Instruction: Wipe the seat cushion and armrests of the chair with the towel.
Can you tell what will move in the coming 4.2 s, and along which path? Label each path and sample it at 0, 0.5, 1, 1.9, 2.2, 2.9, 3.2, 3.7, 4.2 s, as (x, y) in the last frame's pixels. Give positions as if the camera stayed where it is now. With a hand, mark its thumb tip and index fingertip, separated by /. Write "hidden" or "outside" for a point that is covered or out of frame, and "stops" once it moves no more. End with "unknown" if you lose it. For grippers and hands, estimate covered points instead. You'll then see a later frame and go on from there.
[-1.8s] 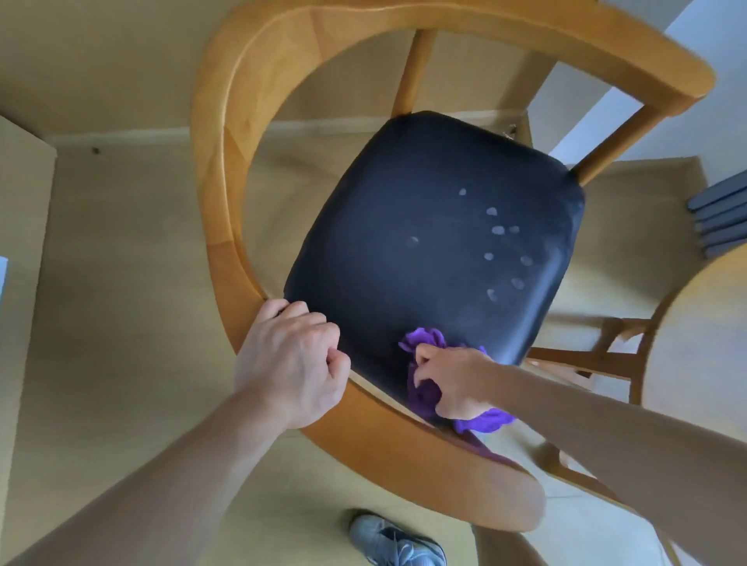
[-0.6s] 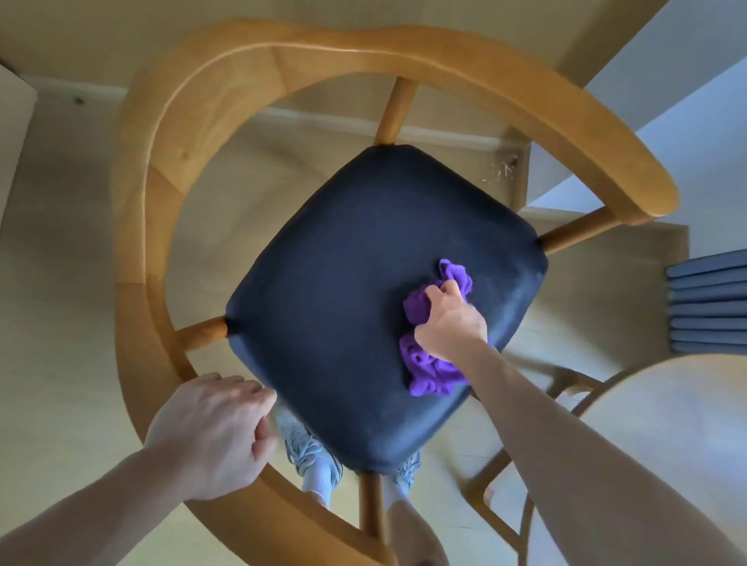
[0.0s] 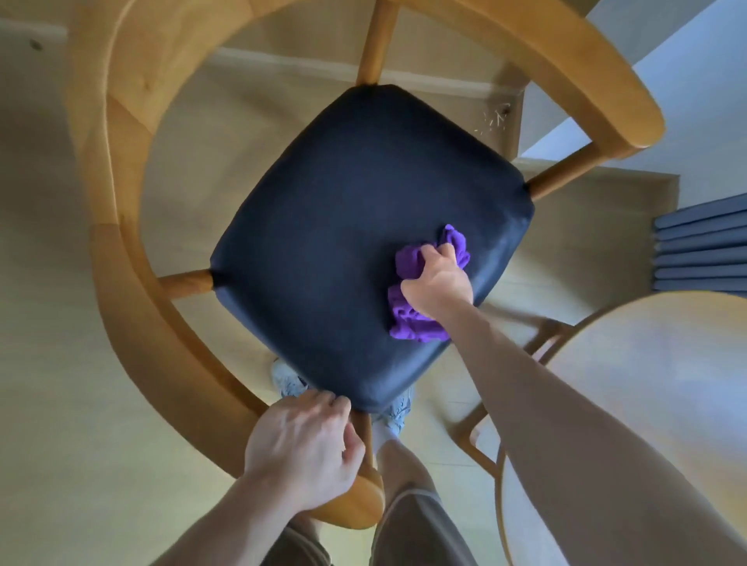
purple towel: (425, 288) (456, 261) (459, 313) (405, 251) (412, 188) (327, 155) (255, 239) (253, 226) (322, 313)
left hand: (358, 447)/(339, 441) (348, 441)/(335, 440) (352, 443)/(336, 441) (258, 347)/(242, 344) (201, 291)/(191, 298) (192, 302)/(178, 301) (189, 301)/(172, 303) (190, 294)/(172, 299) (192, 287)/(172, 298)
right hand: (415, 286)/(420, 269) (462, 248)/(472, 242) (465, 293)/(471, 286) (401, 226)/(393, 199) (404, 150)/(430, 126) (298, 151)/(300, 130) (244, 235)/(222, 248) (223, 236)/(229, 244) (307, 336)/(304, 338)

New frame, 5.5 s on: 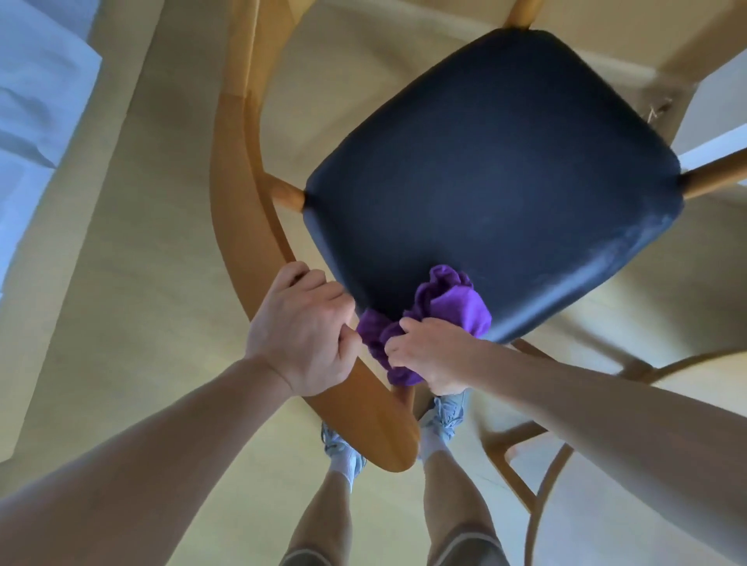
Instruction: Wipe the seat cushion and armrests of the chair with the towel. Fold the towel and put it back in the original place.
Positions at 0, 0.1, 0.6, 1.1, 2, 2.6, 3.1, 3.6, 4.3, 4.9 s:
purple towel: (426, 321) (445, 321) (454, 333) (603, 235) (577, 222) (479, 347) (440, 351) (459, 436) hidden hidden
left hand: (352, 318)/(335, 333) (350, 318)/(335, 332) (363, 337)/(346, 337) (378, 363)/(370, 362) (423, 448)/(417, 434) (428, 434)/(420, 427) (425, 292)/(470, 297) unknown
right hand: (423, 371)/(407, 370) (445, 366)/(435, 369) (454, 397)/(420, 371) (573, 279)/(559, 239) (577, 191)/(610, 165) (495, 344)/(466, 303) (449, 352)/(442, 294) unknown

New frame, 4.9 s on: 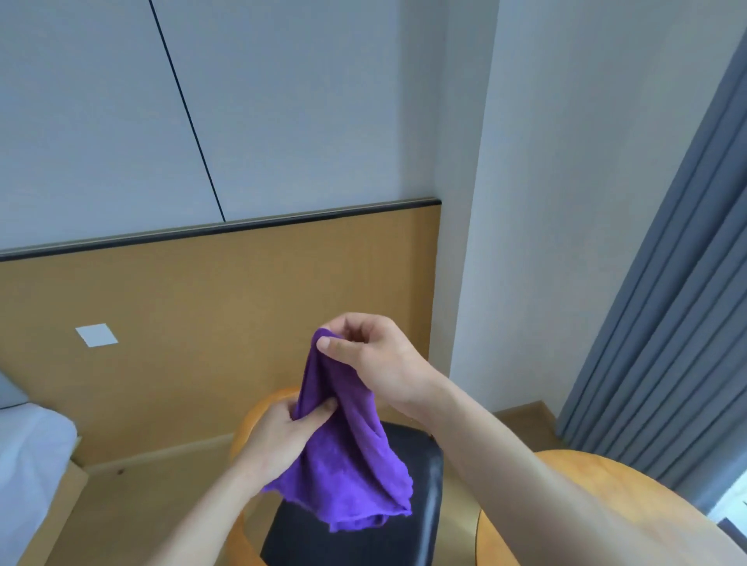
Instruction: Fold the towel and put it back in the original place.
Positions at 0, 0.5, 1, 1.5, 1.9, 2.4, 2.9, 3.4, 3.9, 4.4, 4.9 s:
purple towel: (342, 449) (319, 386) (302, 303) (327, 353) (324, 311) (342, 343) (327, 341) (354, 247) (368, 279) (505, 235) (653, 306)
left hand: (341, 403)/(337, 416) (351, 499)/(346, 481) (247, 239)/(278, 247) (287, 287)/(303, 303) (264, 194)/(280, 213) (255, 282)/(276, 280) (261, 247)/(275, 241) (234, 135)/(246, 155) (416, 136)/(396, 147) (514, 67)/(542, 21) (603, 250)/(668, 291)
right hand: (322, 339)/(322, 349) (298, 278)/(296, 284) (383, 222)/(390, 224) (364, 280)/(367, 306) (391, 210)/(392, 224) (409, 298)/(427, 274) (432, 270)/(442, 275) (464, 114)/(474, 144) (407, 135)/(385, 120) (549, 206)/(516, 221) (742, 232)/(736, 234)

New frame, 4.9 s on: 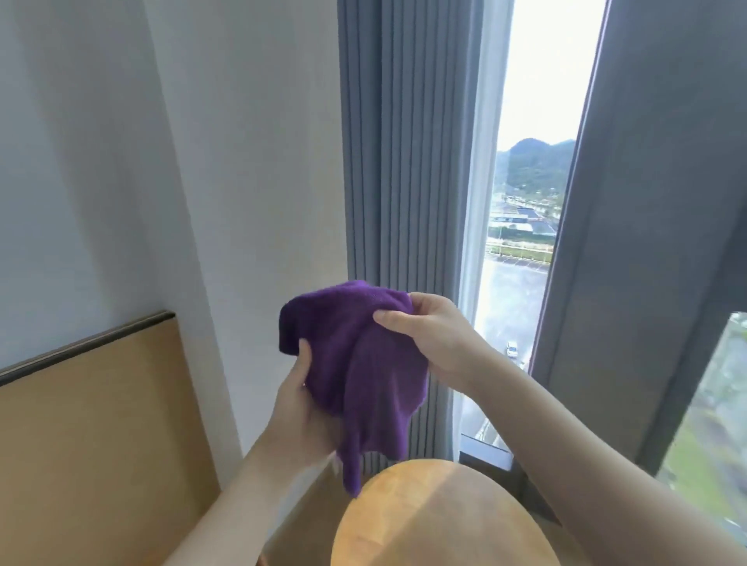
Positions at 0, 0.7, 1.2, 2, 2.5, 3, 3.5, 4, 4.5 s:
purple towel: (360, 368) (633, 542) outside hidden hidden hidden hidden hidden hidden
left hand: (321, 341)/(365, 351) (603, 506)/(598, 498) outside outside unknown
right hand: (374, 317)/(375, 315) outside/(697, 488) outside unknown

